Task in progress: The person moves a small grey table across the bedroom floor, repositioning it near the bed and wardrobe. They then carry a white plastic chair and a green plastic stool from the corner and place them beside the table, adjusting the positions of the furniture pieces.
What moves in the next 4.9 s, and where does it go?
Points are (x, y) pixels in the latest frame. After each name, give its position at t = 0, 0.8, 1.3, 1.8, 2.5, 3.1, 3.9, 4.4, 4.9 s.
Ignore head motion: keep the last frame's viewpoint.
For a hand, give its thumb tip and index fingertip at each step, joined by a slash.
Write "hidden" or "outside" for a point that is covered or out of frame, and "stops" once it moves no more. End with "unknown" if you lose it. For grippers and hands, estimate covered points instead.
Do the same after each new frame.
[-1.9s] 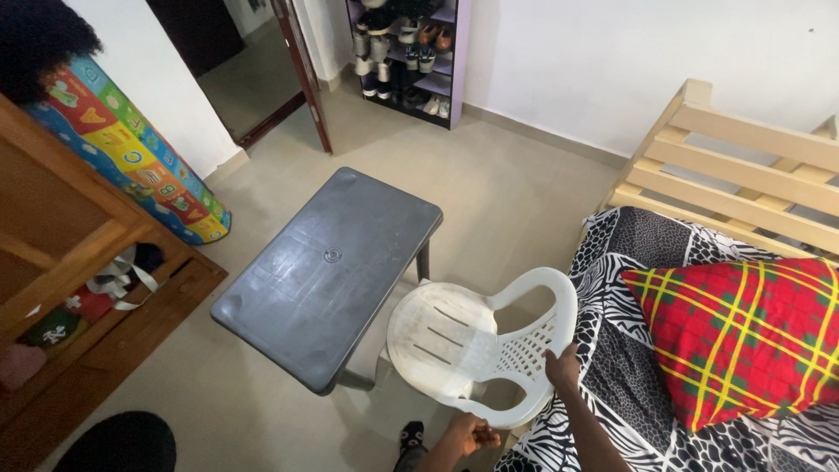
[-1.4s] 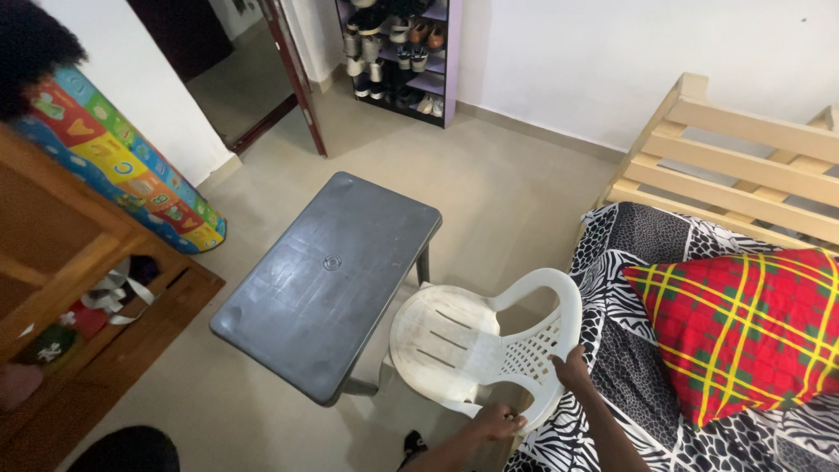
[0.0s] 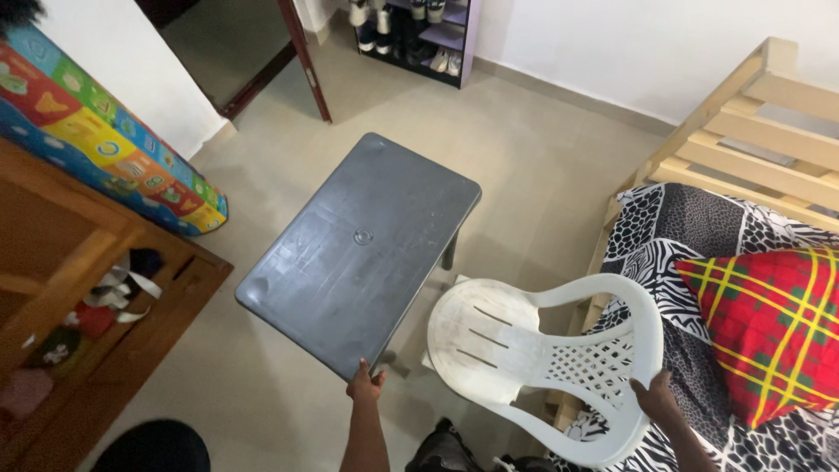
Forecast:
white plastic chair: (531, 357) (535, 354) (538, 360) (539, 362) (539, 364) (540, 365) (546, 373) (511, 374) (501, 369)
left hand: (360, 347)/(370, 369) (514, 368)/(507, 375) (632, 469)/(597, 426) (617, 461)/(578, 439) (612, 468)/(579, 437) (616, 467)/(591, 422) outside/(584, 444) outside/(524, 454) (510, 463)/(508, 442)
right hand: (625, 373)/(656, 366) (624, 377)/(660, 372) (611, 375)/(644, 363) (601, 379)/(627, 364) (604, 381)/(628, 369) (612, 349)/(649, 324) (627, 350)/(656, 334) (587, 373)/(607, 362) (577, 367)/(578, 354)

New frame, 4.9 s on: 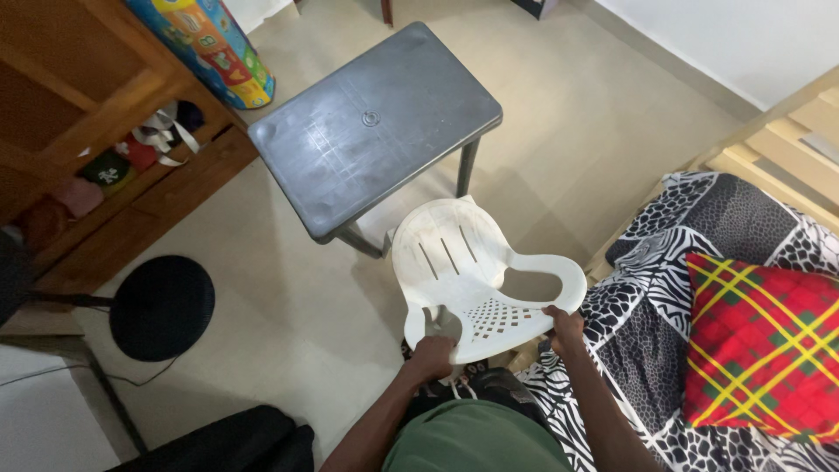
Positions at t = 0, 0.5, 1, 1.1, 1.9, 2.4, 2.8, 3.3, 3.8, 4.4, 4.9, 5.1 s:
white plastic chair: (469, 285) (457, 262) (455, 263) (455, 261) (454, 258) (455, 261) (456, 265) (454, 263) (458, 252) (507, 263) (562, 231) (570, 204)
left hand: (448, 364)/(455, 348) (431, 329)/(431, 314) (430, 324)/(428, 316) (430, 323)/(427, 317) (430, 317)/(427, 311) (427, 329)/(428, 320) (447, 341)/(427, 324) (457, 343)/(443, 330) (453, 337)/(443, 328) (498, 330)/(481, 289) (513, 280)/(509, 269) (516, 247)/(510, 240)
right hand: (541, 302)/(549, 293) (517, 275)/(522, 278) (512, 273)/(516, 277) (512, 273)/(516, 277) (509, 268)/(512, 272) (509, 273)/(512, 275) (516, 274)/(519, 278) (533, 259)/(532, 254) (532, 249)/(530, 247) (594, 271)/(594, 266) (639, 266)/(637, 264) (642, 233)/(637, 233)

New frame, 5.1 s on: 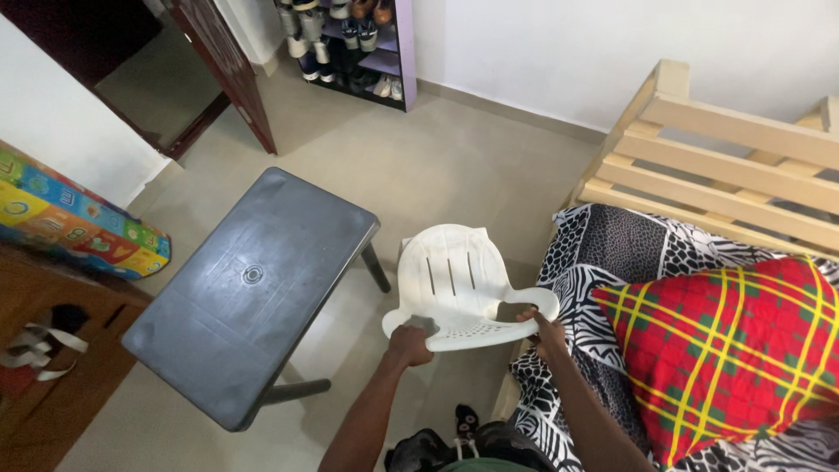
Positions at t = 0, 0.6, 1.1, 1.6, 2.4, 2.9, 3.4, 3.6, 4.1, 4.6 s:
white plastic chair: (461, 295) (461, 264) (468, 244) (465, 248) hidden hidden hidden hidden hidden hidden
left hand: (429, 354)/(422, 347) (440, 319)/(433, 288) (449, 304)/(441, 281) (466, 317)/(465, 287) outside outside outside outside outside outside
right hand: (530, 303)/(529, 302) (495, 277)/(493, 276) (495, 271)/(484, 277) (478, 363)/(479, 365) outside outside outside outside outside outside

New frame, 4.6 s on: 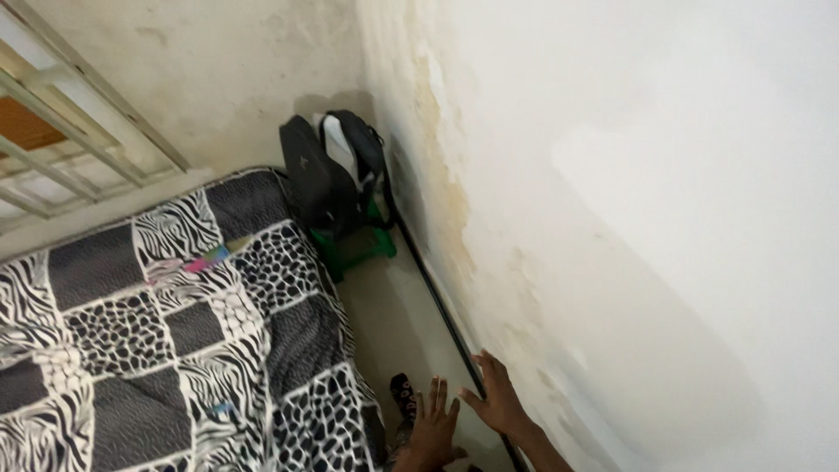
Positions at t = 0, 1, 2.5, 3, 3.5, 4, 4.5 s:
black and grey backpack: (333, 170) (339, 165) (145, 223) (145, 216) stops
green plastic stool: (354, 246) (354, 246) (354, 246) (354, 246) (347, 236) (350, 241) (353, 209)
left hand: (469, 454)/(455, 402) (351, 187)/(318, 176) (128, 257)/(116, 275) (256, 191)/(223, 196) (325, 196)/(302, 213) (312, 197)/(307, 220) (302, 172)/(304, 191)
right hand: (461, 386)/(477, 353) (378, 180)/(398, 165) (196, 198)/(188, 185) (364, 217)/(370, 207) (357, 196)/(371, 192) (358, 201)/(372, 198) (372, 167)/(385, 170)

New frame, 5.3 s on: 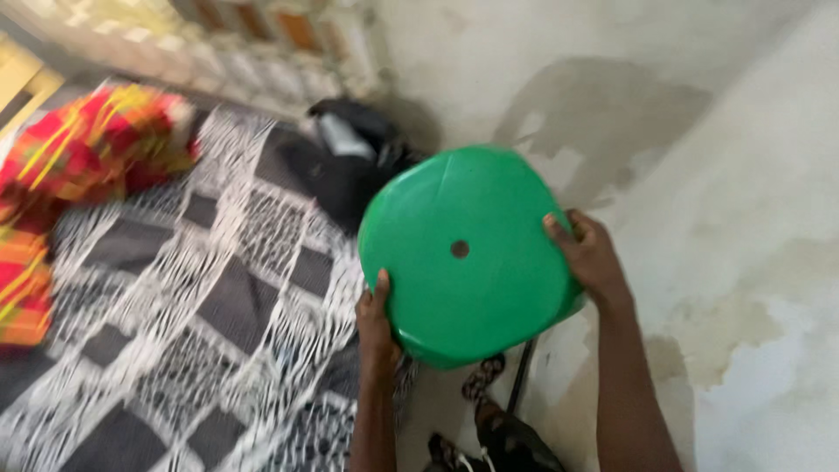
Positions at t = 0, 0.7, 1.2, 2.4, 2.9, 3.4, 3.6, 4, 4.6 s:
green plastic stool: (463, 253) (225, 373) (164, 427) outside outside outside outside outside outside
left hand: (381, 277)/(399, 285) outside/(163, 449) outside outside outside outside outside outside outside
right hand: (547, 220)/(549, 235) (287, 293)/(291, 292) (219, 350)/(234, 334) outside outside outside outside outside outside

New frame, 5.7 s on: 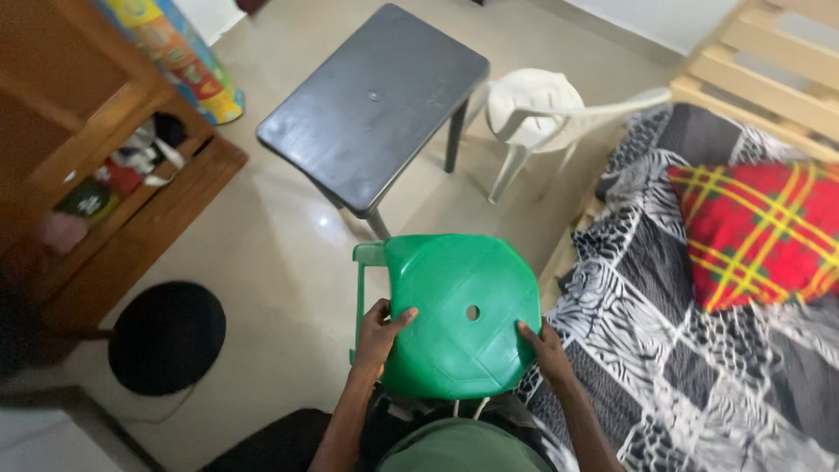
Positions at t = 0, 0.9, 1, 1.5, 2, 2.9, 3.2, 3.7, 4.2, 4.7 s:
green plastic stool: (461, 313) (334, 280) (327, 279) (286, 284) (286, 303) (267, 268) (265, 294) (269, 304) stops
left hand: (410, 311)/(403, 312) (299, 310)/(289, 308) (296, 308)/(287, 307) (276, 306)/(265, 313) (272, 283)/(264, 298) (261, 270)/(260, 279) (261, 312)/(253, 321) (287, 319)/(257, 343) (324, 311)/(299, 316) (321, 309)/(304, 318)
right hand: (520, 323)/(522, 314) (382, 256)/(391, 245) (378, 260)/(385, 241) (349, 235)/(344, 202) (361, 237)/(355, 179) (380, 236)/(373, 177) (380, 235)/(373, 177) (378, 233)/(369, 174) (375, 233)/(364, 173) (372, 225)/(362, 173)

